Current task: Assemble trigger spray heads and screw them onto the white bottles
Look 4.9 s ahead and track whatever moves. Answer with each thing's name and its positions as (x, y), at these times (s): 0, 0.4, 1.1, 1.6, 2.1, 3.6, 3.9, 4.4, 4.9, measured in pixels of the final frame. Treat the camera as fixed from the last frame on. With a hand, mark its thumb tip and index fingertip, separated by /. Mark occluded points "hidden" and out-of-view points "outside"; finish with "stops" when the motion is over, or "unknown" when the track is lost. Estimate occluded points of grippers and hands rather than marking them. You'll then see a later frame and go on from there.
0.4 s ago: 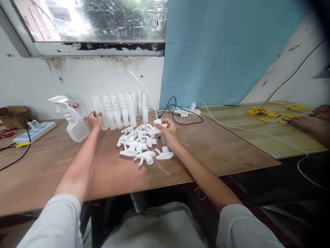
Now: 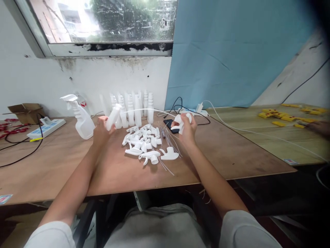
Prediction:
white trigger spray head with dip tube: (182, 120) (183, 120) (160, 128) (155, 110) (136, 100) (115, 114) (115, 115) stops
white plastic bottle: (113, 117) (121, 122) (127, 132) (136, 126) (127, 128) (123, 148) (123, 148) stops
left hand: (113, 126)/(109, 118) (120, 130)/(117, 123) (130, 138)/(130, 132) (138, 136)/(136, 123) (134, 139)/(121, 127) (116, 115)/(120, 113) (113, 113)/(119, 115) (114, 113)/(120, 115) (114, 116)/(117, 114)
right hand: (181, 113)/(182, 117) (182, 114)/(184, 118) (156, 129)/(157, 127) (147, 119)/(143, 117) (123, 108)/(119, 83) (119, 123)/(111, 122) (118, 123)/(112, 125) (119, 122)/(113, 125) (117, 124)/(114, 124)

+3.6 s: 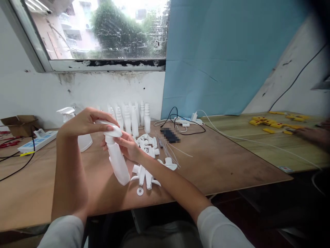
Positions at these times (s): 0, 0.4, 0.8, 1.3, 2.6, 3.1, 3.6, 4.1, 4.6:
white trigger spray head with dip tube: (111, 129) (111, 130) (111, 131) (111, 133) (111, 133) (111, 135) (112, 134) (120, 128) (145, 128)
white plastic bottle: (119, 165) (119, 165) (117, 166) (117, 167) (117, 167) (117, 169) (117, 169) (113, 180) (122, 175)
left hand: (113, 130)/(117, 128) (110, 128)/(115, 130) (111, 128)/(116, 130) (110, 131)/(113, 129) (110, 131)/(116, 130) (110, 132)/(116, 131) (112, 132)/(117, 131) (102, 108)/(107, 109) (105, 112)/(108, 114)
right hand: (115, 138)/(107, 137) (115, 138)/(109, 140) (115, 137)/(109, 140) (113, 139)/(110, 139) (112, 141)/(114, 138) (110, 143)/(107, 140) (107, 145)/(110, 135) (111, 146)/(111, 139) (137, 143)/(137, 138)

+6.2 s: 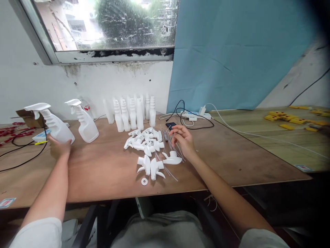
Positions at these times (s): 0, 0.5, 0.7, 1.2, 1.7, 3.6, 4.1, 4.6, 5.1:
assembled white spray bottle: (87, 125) (87, 125) (88, 125) (68, 130) (68, 134) stops
white trigger spray head: (145, 164) (145, 164) (145, 164) (145, 164) (145, 164) (145, 164) (145, 164) (141, 165) (138, 152)
left hand: (77, 137)/(55, 136) (86, 134)/(73, 129) (90, 137)/(79, 132) (78, 141)/(61, 138) (90, 142)/(85, 138) (126, 138)/(125, 134) (136, 166)/(145, 159) (139, 165)/(145, 160) (141, 153)/(141, 149)
right hand: (174, 133)/(174, 129) (173, 136)/(172, 131) (173, 136)/(172, 132) (170, 148)/(166, 150) (147, 225)/(137, 219) unknown

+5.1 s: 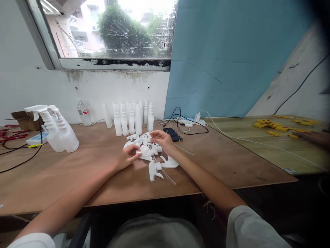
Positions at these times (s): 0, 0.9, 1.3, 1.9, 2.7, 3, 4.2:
white trigger spray head: (138, 153) (135, 158) (134, 158) (137, 158) (134, 159) (133, 156) (131, 157)
left hand: (141, 155)/(140, 152) (140, 149)/(141, 152) (140, 149)/(142, 153) (138, 150)/(141, 153) (139, 149)/(141, 153) (137, 145)/(140, 151) (136, 145)/(138, 152)
right hand: (150, 140)/(150, 135) (139, 153)/(140, 152) (140, 156)/(138, 155) (141, 156)/(140, 158) (139, 155)/(140, 158) (151, 137)/(151, 142) (175, 143)/(177, 144)

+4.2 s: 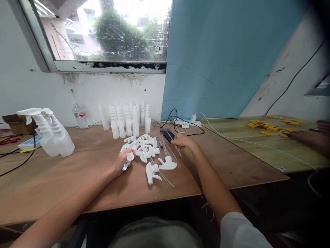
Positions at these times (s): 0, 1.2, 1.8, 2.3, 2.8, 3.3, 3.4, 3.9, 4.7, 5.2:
white trigger spray head: (128, 160) (130, 161) (131, 160) (131, 160) (130, 159) (138, 151) (144, 142) (160, 131) (180, 120) (179, 120)
thin translucent dip tube: (179, 149) (156, 134) (159, 149) (150, 146) (142, 133) (152, 124) (154, 121) (180, 112) (154, 130) (154, 131)
white plastic bottle: (114, 124) (114, 124) (114, 124) (114, 124) (114, 124) (114, 124) (114, 124) (114, 124) (118, 137) (120, 137)
left hand: (133, 148)/(135, 155) (136, 149)/(136, 155) (135, 150)/(137, 154) (134, 150)/(136, 155) (136, 151)/(136, 155) (132, 136)/(145, 152) (130, 130)/(138, 136) (116, 133)/(113, 130) (110, 143)/(110, 137) (111, 142)/(111, 137)
right hand: (172, 145)/(174, 146) (139, 151)/(139, 151) (137, 155)/(135, 156) (137, 154)/(138, 158) (133, 155)/(135, 155) (143, 153)/(135, 147) (146, 146)/(142, 139) (157, 137)/(159, 127) (185, 119)/(178, 120) (185, 119)/(176, 120)

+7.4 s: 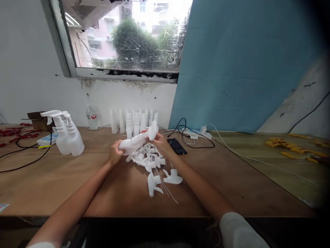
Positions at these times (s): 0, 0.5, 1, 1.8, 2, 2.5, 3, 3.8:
white trigger spray head: (153, 131) (146, 117) (148, 126) (143, 133) (143, 134) (142, 134) (142, 134) (146, 138)
white plastic bottle: (133, 143) (135, 153) (145, 165) (140, 168) (140, 169) (139, 169) (140, 169) (143, 177)
left hand: (124, 150)/(127, 144) (127, 147)/(132, 146) (129, 129)/(138, 117) (142, 130)/(145, 130) (141, 131)/(144, 130) (140, 132)/(143, 130) (140, 131)/(143, 131) (142, 131)/(145, 128)
right hand: (146, 139)/(143, 133) (144, 127)/(138, 125) (154, 135)/(147, 135) (146, 142)/(138, 143) (142, 145)/(137, 143) (140, 143)/(138, 145) (143, 142)/(136, 144) (141, 148)/(138, 149)

